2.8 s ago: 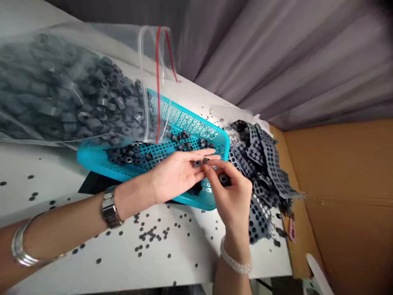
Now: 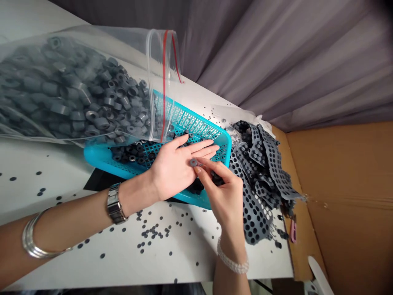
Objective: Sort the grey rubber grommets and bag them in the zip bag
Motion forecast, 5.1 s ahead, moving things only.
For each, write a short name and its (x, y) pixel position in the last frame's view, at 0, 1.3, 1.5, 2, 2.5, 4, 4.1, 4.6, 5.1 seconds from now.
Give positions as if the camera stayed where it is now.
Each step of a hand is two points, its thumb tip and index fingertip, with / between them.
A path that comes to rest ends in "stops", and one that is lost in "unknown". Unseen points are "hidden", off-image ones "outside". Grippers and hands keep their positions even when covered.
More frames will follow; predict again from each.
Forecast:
grey rubber grommet: hidden hidden hidden hidden hidden hidden hidden (197, 257) (204, 235)
left hand: (194, 135)/(214, 140) (200, 153)/(209, 151) (209, 173)/(218, 167) (203, 284)/(220, 294) (154, 116)/(154, 120) (217, 152)/(225, 146) (207, 147)/(212, 139) (189, 138)/(196, 135) (191, 139)/(199, 136)
right hand: (198, 168)/(195, 159) (180, 67)/(156, 82) (219, 82)/(189, 93) (159, 155)/(158, 141) (122, 148)/(133, 117) (208, 148)/(203, 143) (214, 147)/(211, 142) (208, 160)/(199, 143) (203, 236)/(201, 230)

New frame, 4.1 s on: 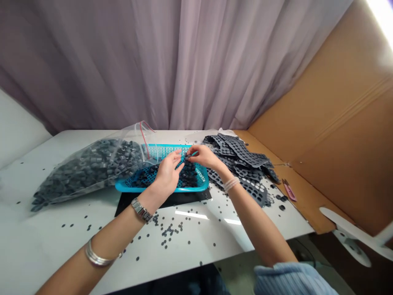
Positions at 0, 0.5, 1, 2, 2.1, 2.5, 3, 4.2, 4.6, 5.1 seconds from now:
grey rubber grommet: hidden (199, 218) (205, 213) (183, 155) (182, 156) (188, 151) hidden hidden hidden hidden
left hand: (179, 155)/(180, 151) (172, 158)/(174, 155) (173, 158)/(178, 155) (177, 160)/(180, 157) stops
right hand: (190, 158)/(187, 156) (181, 160)/(173, 154) (210, 220)/(207, 217) (189, 161)/(189, 155) (189, 162)/(188, 156) (196, 152)/(191, 153) (198, 155)/(194, 156) (193, 152)/(196, 156) (198, 151)/(201, 155) (195, 154)/(194, 154)

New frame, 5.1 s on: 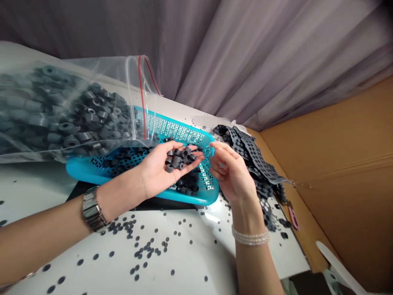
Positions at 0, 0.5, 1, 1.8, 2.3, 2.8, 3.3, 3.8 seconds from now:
small bunch of grey rubber grommets: hidden hidden (220, 167) (224, 164) (213, 170) (220, 165) (221, 167) (229, 162)
right hand: (215, 147)/(213, 147) (204, 153)/(201, 155) (200, 162)/(197, 156) (229, 150)/(226, 158) (195, 163)/(189, 157) (203, 154)/(199, 149) (203, 158)/(199, 144) (239, 148)/(230, 152)

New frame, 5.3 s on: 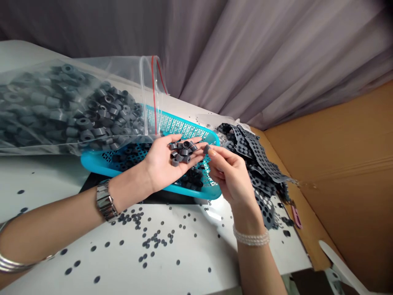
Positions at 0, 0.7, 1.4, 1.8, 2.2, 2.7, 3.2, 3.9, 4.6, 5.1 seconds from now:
handful of grey rubber grommets: (182, 152) (182, 152) (185, 155) (185, 155) (184, 156) (182, 156) (183, 158) stops
small bunch of grey rubber grommets: hidden (223, 164) (224, 164) (223, 166) (222, 163) (228, 163) hidden hidden (220, 168) (229, 171)
left hand: (184, 137)/(198, 136) (183, 137)/(198, 138) (192, 140)/(201, 137) (190, 138)/(202, 136) (189, 139)/(201, 138) (194, 141)/(202, 141) (194, 149)/(202, 140) (197, 148)/(202, 145) (196, 145)/(202, 144) (194, 146)/(207, 144)
right hand: (211, 151)/(206, 152) (225, 148)/(216, 152) (204, 155)/(201, 150) (202, 160)/(199, 151) (209, 154)/(205, 150) (237, 147)/(229, 153) (217, 151)/(204, 146) (235, 152)/(230, 150) (204, 159)/(197, 154) (225, 151)/(228, 158)

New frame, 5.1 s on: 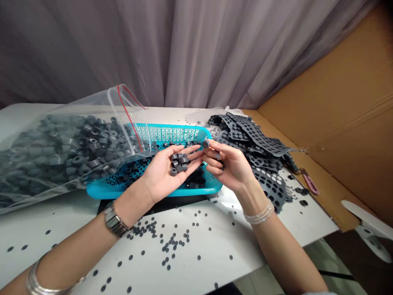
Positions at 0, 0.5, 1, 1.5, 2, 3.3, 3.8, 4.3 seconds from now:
small bunch of grey rubber grommets: (219, 161) (219, 160) (213, 162) (208, 164) hidden hidden hidden hidden
grey rubber grommet: hidden hidden hidden hidden (198, 154) (191, 150) (191, 148) (203, 145)
left hand: (184, 148)/(196, 143) (183, 147)/(196, 144) (175, 146)/(181, 140) (177, 145)/(184, 138) (192, 154)/(196, 144) (188, 149)/(193, 142) (187, 147)/(194, 144) (189, 146)/(196, 144)
right hand: (210, 145)/(215, 150) (216, 141)/(221, 148) (196, 152)/(194, 152) (189, 161)/(187, 161) (201, 146)/(203, 154) (207, 146)/(204, 144) (208, 146)/(207, 136) (206, 144)/(202, 147)

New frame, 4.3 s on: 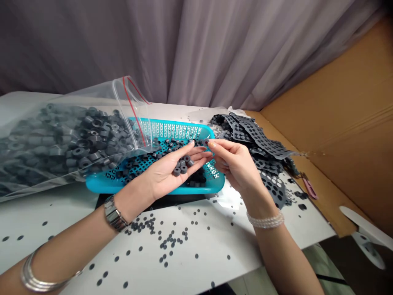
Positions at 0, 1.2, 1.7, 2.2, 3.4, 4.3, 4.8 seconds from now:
small bunch of grey rubber grommets: hidden hidden (235, 158) (229, 153) (210, 165) (217, 162) (228, 158)
left hand: (191, 144)/(199, 142) (194, 153)/(200, 141) (192, 147)/(201, 144) (185, 145)/(195, 142) (187, 145)/(195, 140) (195, 151)/(202, 140) (195, 150)/(200, 141)
right hand: (210, 143)/(205, 145) (200, 159)/(197, 151) (223, 140)/(226, 146) (222, 138)/(221, 143) (191, 161)/(190, 160) (198, 158)/(197, 151) (207, 152)/(204, 147)

